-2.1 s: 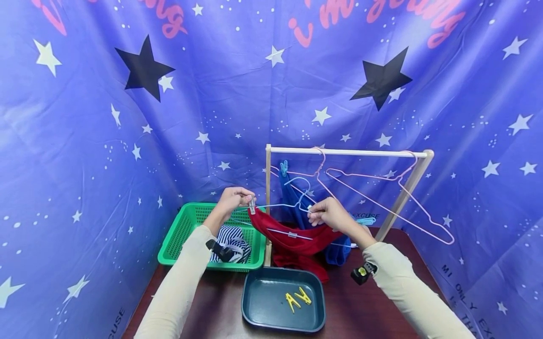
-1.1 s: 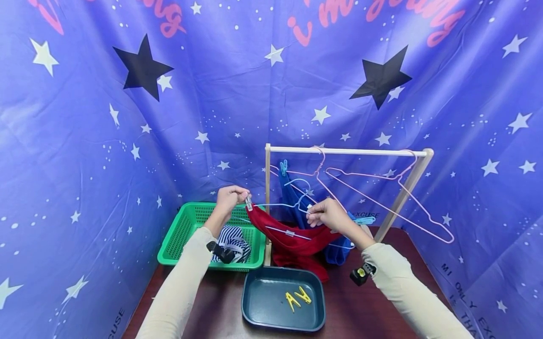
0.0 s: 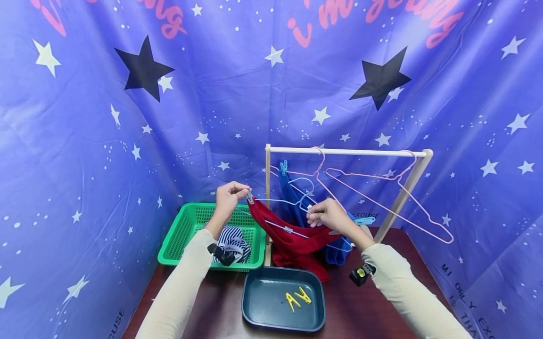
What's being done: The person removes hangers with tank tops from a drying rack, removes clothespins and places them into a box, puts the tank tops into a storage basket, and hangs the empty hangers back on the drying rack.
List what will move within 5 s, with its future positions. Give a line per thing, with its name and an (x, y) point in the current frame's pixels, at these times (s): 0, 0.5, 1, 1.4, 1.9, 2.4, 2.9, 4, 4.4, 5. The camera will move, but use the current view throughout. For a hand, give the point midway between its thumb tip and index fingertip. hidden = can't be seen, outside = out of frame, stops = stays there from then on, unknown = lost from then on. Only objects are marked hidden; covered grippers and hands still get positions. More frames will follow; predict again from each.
light blue wire hanger: (295, 212) (296, 215) (296, 212) (296, 213) (295, 212) (296, 211) (294, 211) (285, 214) (280, 214) (276, 219)
gray clothespin: (250, 198) (252, 195) (254, 197) (255, 202) (265, 216) (277, 242) hidden hidden hidden hidden
left hand: (256, 188) (259, 187) (260, 190) (261, 194) (275, 207) (293, 237) (298, 268) (287, 297) (286, 303) (286, 305)
right hand: (314, 218) (315, 219) (315, 217) (315, 217) (315, 216) (314, 214) (313, 215) (304, 220) (296, 223) (280, 220)

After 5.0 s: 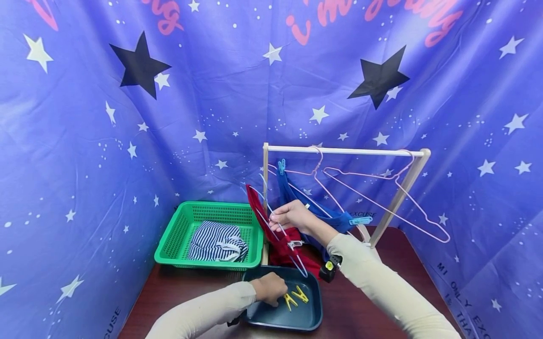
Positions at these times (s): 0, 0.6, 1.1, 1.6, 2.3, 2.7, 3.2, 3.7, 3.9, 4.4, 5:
red tank top: (283, 248) (284, 248) (285, 246) (286, 242) (292, 243) (298, 250) stops
left hand: (283, 304) (287, 303) (295, 302) (299, 300) (295, 262) (299, 252) stops
right hand: (278, 220) (273, 218) (271, 219) (271, 220) (272, 222) (271, 223) (270, 225) (270, 226) stops

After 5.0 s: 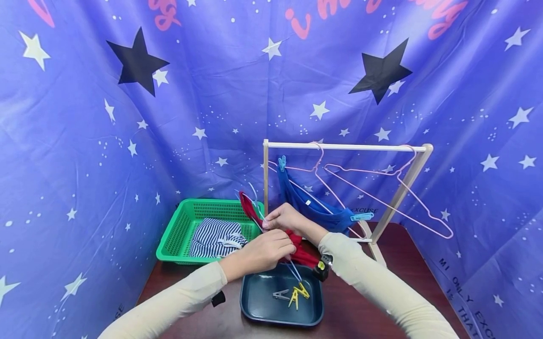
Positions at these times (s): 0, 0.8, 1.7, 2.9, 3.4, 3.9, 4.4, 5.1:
red tank top: (300, 250) (290, 246) (288, 246) (289, 244) stops
light blue wire hanger: (265, 220) (275, 221) (277, 218) (281, 214) (284, 211) stops
gray clothespin: hidden (277, 264) (277, 275) hidden hidden hidden (269, 285) (269, 285)
left hand: (301, 252) (288, 261) (288, 274) (286, 287) (284, 288) (283, 288) (301, 265) (253, 189)
right hand: (270, 227) (279, 223) (282, 224) (297, 221) (303, 218) (306, 218) stops

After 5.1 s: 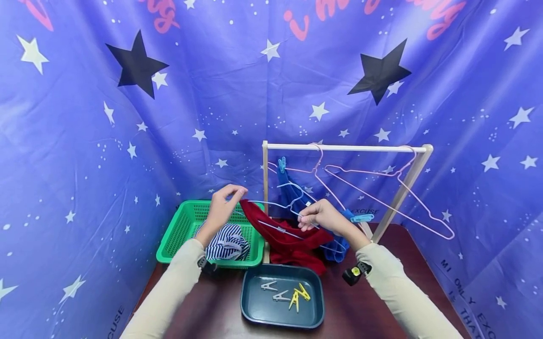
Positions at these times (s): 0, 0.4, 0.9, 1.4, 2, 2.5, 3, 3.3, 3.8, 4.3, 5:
light blue wire hanger: (287, 215) (286, 215) (284, 216) (283, 215) (285, 215) (289, 213) (289, 213) (286, 213) (281, 213) (276, 211) (275, 211)
left hand: (252, 190) (252, 197) (253, 204) (246, 203) (232, 200) (225, 202) (236, 215) (244, 223) (269, 228) (293, 232) (304, 232)
right hand: (306, 221) (305, 221) (304, 221) (303, 220) (305, 221) (308, 220) (308, 219) (304, 218) (295, 216) (286, 214) (284, 213)

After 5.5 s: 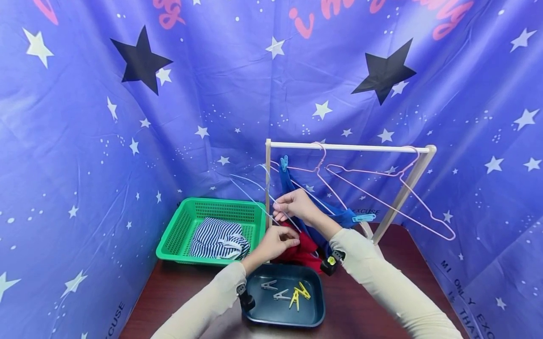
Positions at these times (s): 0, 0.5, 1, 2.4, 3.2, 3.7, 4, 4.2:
red tank top: (300, 251) (303, 253) (298, 252) (275, 223) (266, 199) (252, 175) (244, 159) (236, 151)
light blue wire hanger: (271, 205) (266, 193) (277, 190) (312, 231) (308, 236) (306, 238) stops
left hand: (307, 242) (306, 251) (296, 247) (273, 170) (261, 123) (239, 89) (227, 53) (211, 34)
right hand: (281, 207) (279, 198) (293, 196) (325, 234) (323, 242) stops

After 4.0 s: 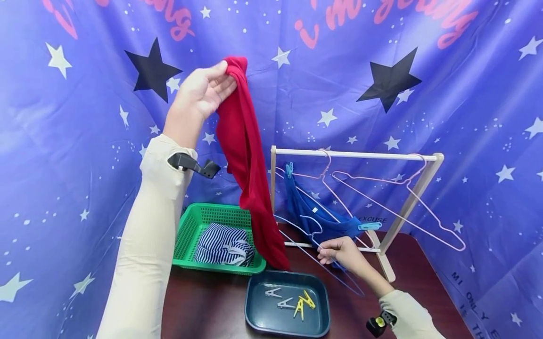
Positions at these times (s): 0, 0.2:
red tank top: (249, 165) (241, 156)
left hand: (234, 62) (219, 44)

